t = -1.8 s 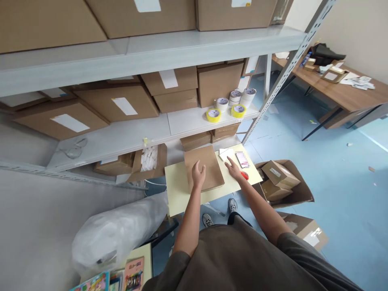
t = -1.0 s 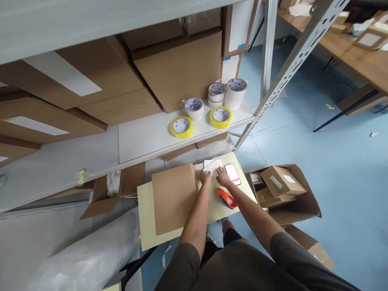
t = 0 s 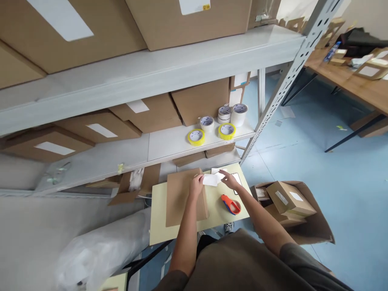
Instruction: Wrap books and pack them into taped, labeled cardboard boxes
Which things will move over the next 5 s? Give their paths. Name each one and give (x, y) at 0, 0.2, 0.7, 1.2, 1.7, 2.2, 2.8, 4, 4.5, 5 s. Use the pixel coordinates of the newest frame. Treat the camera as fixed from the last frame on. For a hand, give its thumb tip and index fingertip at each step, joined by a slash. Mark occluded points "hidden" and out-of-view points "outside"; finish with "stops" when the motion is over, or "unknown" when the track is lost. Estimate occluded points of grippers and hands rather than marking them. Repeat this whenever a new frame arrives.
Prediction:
white adhesive label: (210, 179) (204, 183) (189, 184) (190, 192) (167, 207) (170, 206) (186, 225) (199, 210) (145, 214) (91, 240)
label backing paper: hidden hidden hidden hidden hidden hidden hidden (214, 208) (175, 203) (120, 196)
left hand: (203, 176)/(206, 175) (198, 179)/(199, 180) (180, 188)/(181, 189) (187, 209)/(189, 203) (164, 218)/(169, 218) (168, 219)/(173, 219) (186, 227)/(186, 218) (192, 212)/(194, 209) (137, 217)/(144, 217) (86, 250)/(97, 245)
right hand: (223, 180)/(218, 172) (213, 183)/(212, 182) (220, 181)/(218, 174) (188, 200)/(192, 199) (178, 224)/(180, 221) (181, 224)/(184, 223) (185, 229)/(187, 228) (214, 217)/(219, 217) (173, 206)/(180, 200) (120, 194)/(128, 194)

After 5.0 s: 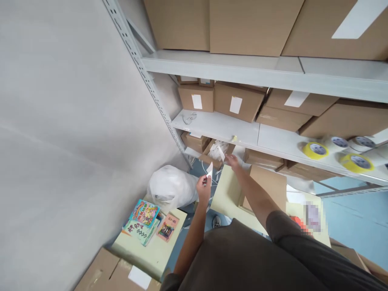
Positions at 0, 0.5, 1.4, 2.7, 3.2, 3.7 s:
sealed brown cardboard box: (267, 189) (267, 189) (267, 189) (257, 189) (247, 182) (240, 178)
white adhesive label: (210, 171) (243, 177) (251, 184) (247, 183) (231, 175) hidden
left hand: (210, 176)/(210, 177) (256, 192)/(254, 189) (264, 193)/(257, 186) (254, 208)/(246, 194) (233, 189)/(231, 187) (236, 194)/(233, 182)
right hand: (226, 153)/(227, 156) (256, 185)/(252, 189) (268, 196)/(272, 190) (276, 216)/(275, 209) (257, 209)/(258, 197) (250, 198)/(248, 193)

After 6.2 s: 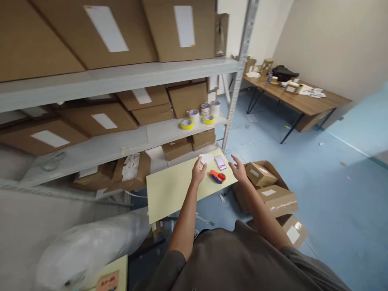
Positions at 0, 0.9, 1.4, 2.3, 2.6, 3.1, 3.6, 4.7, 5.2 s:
orange and blue tape dispenser: (217, 176) (216, 175) (215, 168) (185, 164) (177, 158) (169, 133) hidden hidden hidden
left hand: (206, 163)/(202, 156) (202, 186)/(201, 182) (203, 177)/(201, 175) (154, 161)/(158, 162) (149, 163)/(145, 155) (146, 162)/(130, 156) (147, 174)/(139, 169) outside outside
right hand: (229, 162)/(230, 155) (217, 179)/(216, 179) (216, 172)/(215, 170) (183, 169)/(187, 165) (177, 163)/(179, 158) (171, 136)/(170, 133) unknown

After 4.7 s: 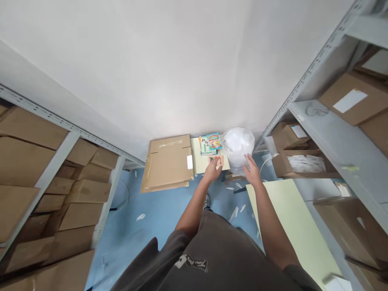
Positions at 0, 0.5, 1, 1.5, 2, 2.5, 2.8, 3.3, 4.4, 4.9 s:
blue book with rainbow cover: hidden hidden hidden hidden hidden hidden hidden (197, 142) (205, 130) (285, 177)
pale green book: (207, 148) (207, 148) (207, 148) (205, 144) (204, 145) (205, 147) (204, 147) (203, 146) hidden (201, 142)
left hand: (221, 166)/(220, 157) (196, 150)/(194, 143) (199, 147)/(196, 143) (204, 149)/(203, 148) (202, 151)/(201, 149) (204, 152)/(200, 151) (204, 151)/(202, 152) (196, 148)/(194, 148) (191, 140)/(194, 137) (258, 175)/(261, 169)
right hand: (242, 164)/(243, 155) (211, 146)/(211, 138) (212, 146)/(212, 141) (214, 153)/(213, 147) (213, 153)/(211, 148) (212, 152)/(212, 146) (212, 153)/(211, 148) (210, 153)/(208, 147) (215, 138)/(217, 133) (296, 198)/(296, 189)

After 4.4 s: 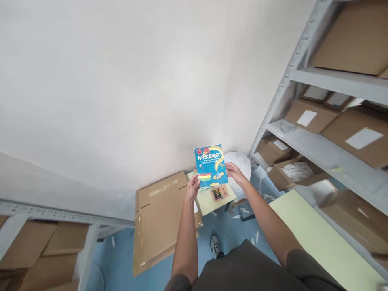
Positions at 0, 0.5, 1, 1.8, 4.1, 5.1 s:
blue book with rainbow cover: (211, 166) (292, 190) (385, 242) outside (292, 203) (288, 197)
left hand: (200, 180)/(199, 175) (283, 201)/(280, 192) outside/(387, 247) (384, 231)/(381, 218) (287, 205)/(287, 201) outside/(381, 210)
right hand: (225, 172)/(224, 166) (331, 215)/(323, 204) outside outside (304, 211)/(303, 211) outside

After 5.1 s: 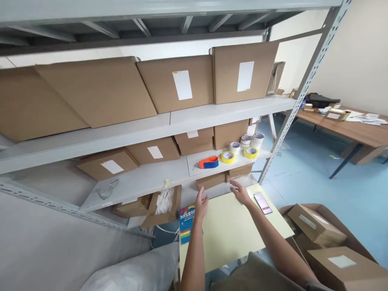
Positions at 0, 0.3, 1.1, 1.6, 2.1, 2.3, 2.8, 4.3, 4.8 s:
orange and blue tape dispenser: (209, 162) (209, 162) (223, 173) (251, 214) (262, 222) (264, 225) stops
left hand: (209, 194)/(203, 186) (208, 193)/(201, 187) (200, 210)/(198, 203) (217, 222)/(214, 214) (230, 235)/(225, 227) (237, 222)/(232, 214) (216, 272)/(208, 263) outside outside
right hand: (230, 188)/(228, 182) (218, 170)/(215, 163) (227, 178)/(225, 176) (256, 221)/(253, 222) (265, 227)/(262, 222) (261, 215)/(258, 206) (238, 221)/(232, 211) outside/(124, 290) outside

